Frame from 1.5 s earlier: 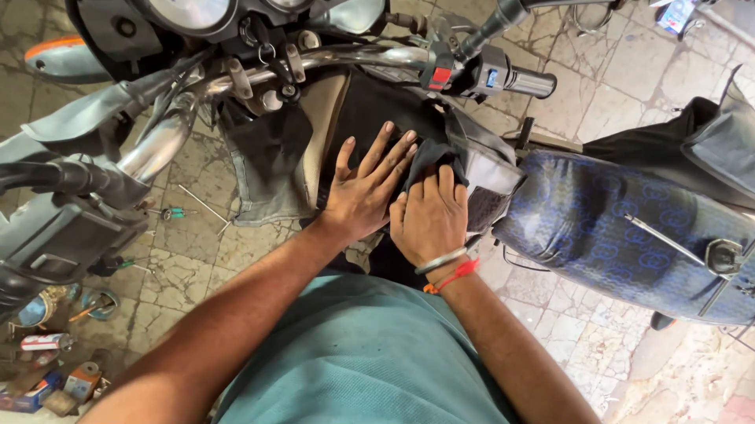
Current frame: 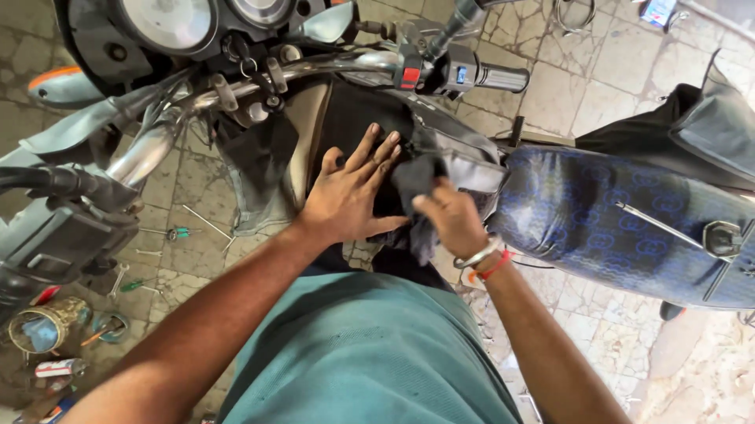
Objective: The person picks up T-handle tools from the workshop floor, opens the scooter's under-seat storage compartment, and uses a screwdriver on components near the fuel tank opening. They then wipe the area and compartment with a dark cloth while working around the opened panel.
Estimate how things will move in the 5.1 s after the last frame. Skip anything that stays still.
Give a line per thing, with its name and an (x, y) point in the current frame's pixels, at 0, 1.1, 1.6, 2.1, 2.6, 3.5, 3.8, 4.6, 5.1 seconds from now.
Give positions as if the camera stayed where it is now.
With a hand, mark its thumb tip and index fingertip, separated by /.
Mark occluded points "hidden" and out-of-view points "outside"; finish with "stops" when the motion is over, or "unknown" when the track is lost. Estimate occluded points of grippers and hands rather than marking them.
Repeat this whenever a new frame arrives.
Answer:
dark cloth: (418, 194) (389, 147) (423, 181) (410, 150) (409, 150) (411, 157) (404, 159) (381, 173) (420, 167)
left hand: (400, 221)/(393, 145) (365, 188)/(360, 112) (381, 184)/(392, 151) (379, 166)/(389, 136) (380, 174)/(391, 135) (385, 173)/(395, 127) (383, 175)/(393, 127) (368, 153)/(381, 137) (351, 154)/(371, 131)
right hand: (419, 202)/(429, 216) (371, 177)/(379, 184) (420, 208)/(430, 218) (404, 182)/(407, 179) (405, 182)/(412, 152) (404, 191)/(408, 163) (402, 190)/(408, 167) (376, 205)/(374, 177) (415, 193)/(424, 173)

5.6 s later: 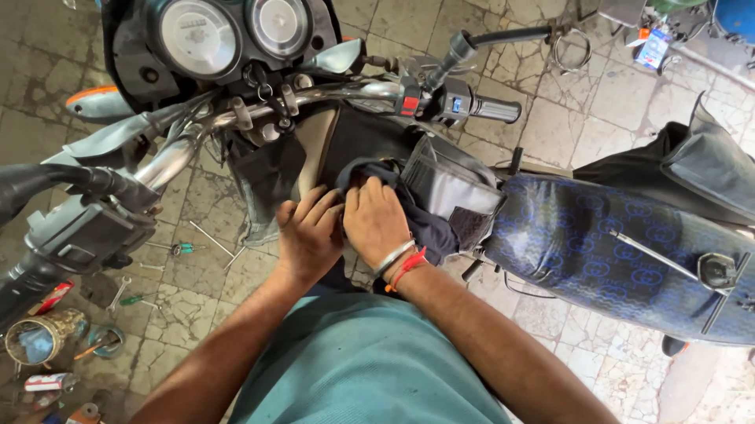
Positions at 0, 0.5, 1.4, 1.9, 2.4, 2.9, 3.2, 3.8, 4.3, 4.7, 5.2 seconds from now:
dark cloth: (407, 206) (397, 163) (430, 205) (423, 165) (417, 160) (412, 240) (407, 222) (412, 165) (412, 175) (407, 161) (418, 166)
left hand: (337, 215)/(344, 205) (336, 209)/(339, 203) (376, 208)/(385, 177) (386, 183)/(394, 150) (386, 162)/(397, 150) (375, 169)/(378, 140) (371, 181)/(376, 160) (430, 266)/(433, 235) (357, 226)/(359, 206) (356, 224)/(361, 198) (360, 223)/(370, 192)
right hand: (355, 208)/(358, 200) (381, 189)/(395, 179) (443, 213)/(438, 194) (421, 202)/(420, 173) (410, 203)/(408, 175) (339, 250)/(340, 247) (428, 226)/(412, 211) (400, 206)/(398, 193) (373, 207)/(370, 194) (411, 198)/(409, 192) (403, 195)/(405, 187)

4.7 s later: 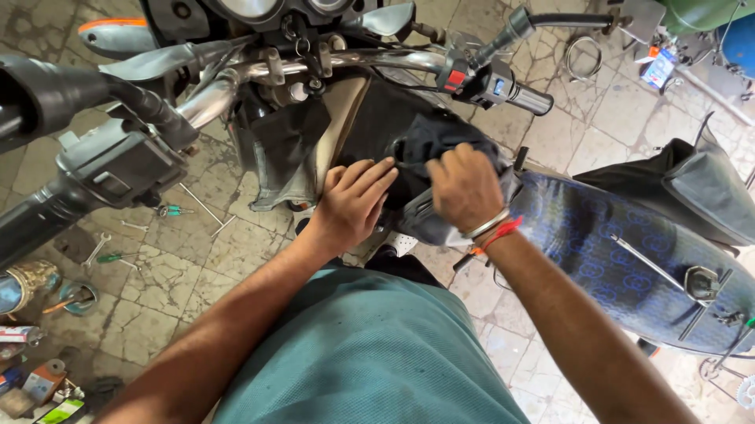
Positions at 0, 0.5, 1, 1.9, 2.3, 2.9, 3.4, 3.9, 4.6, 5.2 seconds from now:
dark cloth: (439, 141) (451, 147) (454, 154) (464, 134) (456, 155) (465, 149) (474, 148) (464, 156) (479, 133) (507, 153)
left hand: (382, 198)/(392, 171) (384, 198)/(401, 167) (386, 198)/(396, 168) (374, 195)/(396, 169) (385, 195)/(396, 169) (386, 195)/(398, 167) (385, 198)/(397, 168) (400, 183)/(411, 151) (414, 146)/(415, 133) (416, 134)/(410, 129)
right hand: (437, 179)/(437, 173) (431, 175)/(434, 167) (418, 184)/(422, 182) (456, 159)/(464, 159) (422, 177)/(427, 185) (441, 174)/(447, 158) (456, 161)/(462, 145) (445, 165)/(449, 156) (475, 137)/(483, 138) (505, 168)/(512, 166)

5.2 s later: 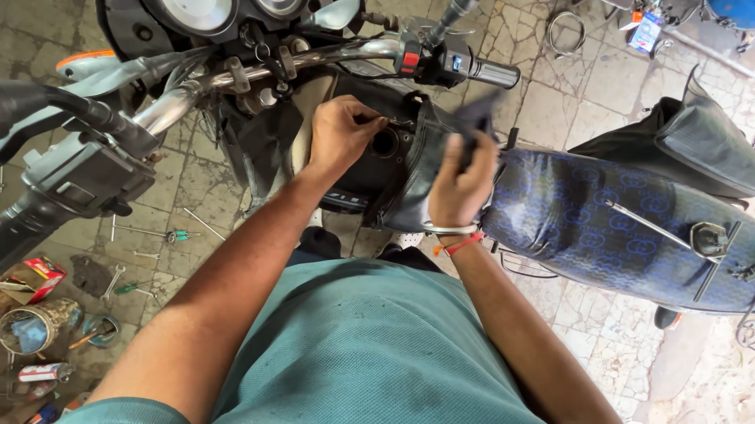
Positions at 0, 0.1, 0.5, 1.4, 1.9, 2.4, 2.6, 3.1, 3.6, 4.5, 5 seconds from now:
dark cloth: (470, 124) (436, 125) (445, 120) (433, 134) (453, 206) (386, 215) (386, 212) (390, 210) (393, 211) (396, 220) (402, 220)
left hand: (384, 120)/(377, 116) (385, 121)/(376, 116) (381, 126)/(377, 120) (383, 115)/(373, 113) (386, 121)/(377, 118) (384, 122)/(376, 119) (384, 124)/(377, 120) (385, 124)/(377, 119) (386, 123)/(376, 118) (377, 167)/(384, 150) (359, 160)/(373, 154)
right hand: (469, 139)/(478, 136) (420, 143)/(426, 130) (446, 149)/(447, 143) (412, 148)/(441, 148) (397, 195)/(407, 153) (385, 181)/(402, 120) (384, 178)/(383, 134) (391, 181)/(385, 167) (394, 176)/(396, 127) (409, 184)/(414, 167) (389, 189)/(400, 159)

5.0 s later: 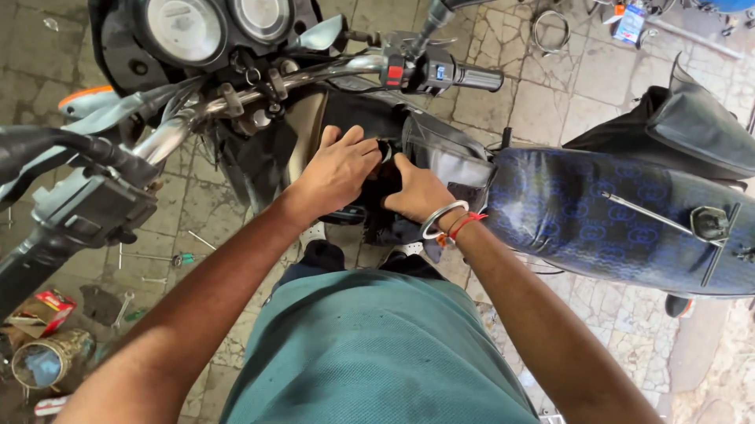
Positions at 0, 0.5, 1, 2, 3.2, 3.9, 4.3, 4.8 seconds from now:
dark cloth: (403, 228) (405, 237) (405, 240) (430, 235) (451, 228) stops
gray and black fuel tank cover: (451, 155) (451, 155) (451, 155) (447, 173) (450, 166) stops
left hand: (356, 173)/(369, 166) (356, 168)/(367, 162) (361, 162)/(368, 160) (366, 218)/(359, 216) (367, 212)/(361, 206) (387, 164)/(396, 156) (387, 163)/(387, 155) (393, 188)/(397, 159)
right hand: (388, 199)/(396, 169) (385, 216)/(368, 171) (384, 222)/(370, 164) (424, 243)/(413, 206) (442, 230)/(439, 198) (448, 226)/(444, 196) stops

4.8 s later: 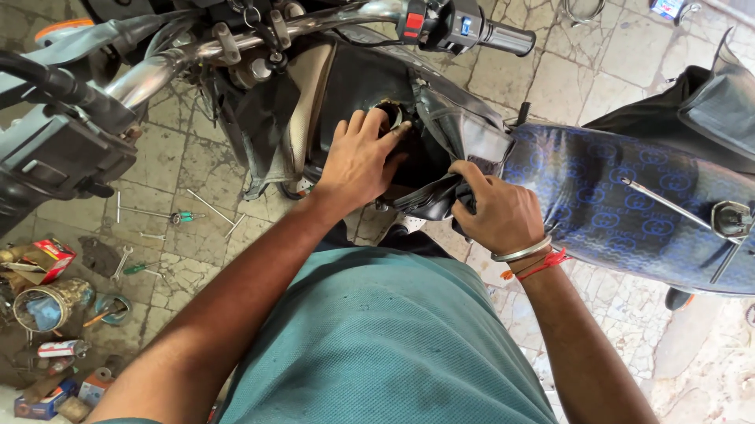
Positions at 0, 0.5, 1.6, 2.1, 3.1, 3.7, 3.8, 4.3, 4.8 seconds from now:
dark cloth: (464, 200) (464, 199) (465, 199) (475, 192) (465, 201) (451, 217) (456, 215) hidden hidden
gray and black fuel tank cover: (470, 135) (468, 134) (469, 133) (472, 133) (470, 135) (453, 131) (455, 129) (460, 141) (468, 136)
left hand: (400, 156)/(407, 124) (400, 158)/(406, 127) (401, 158)/(409, 136) (404, 131)/(397, 118) (411, 102)/(409, 97) (378, 225)/(395, 209) (393, 211)/(399, 206) (420, 211)/(421, 212) (435, 180)/(452, 184)
right hand: (455, 203)/(455, 169) (455, 202)/(456, 168) (458, 202)/(455, 169) (465, 194)/(467, 162) (461, 203)/(458, 172) (442, 222)/(439, 192) (447, 217)/(444, 190) (433, 223)/(434, 199) (432, 215)/(434, 203)

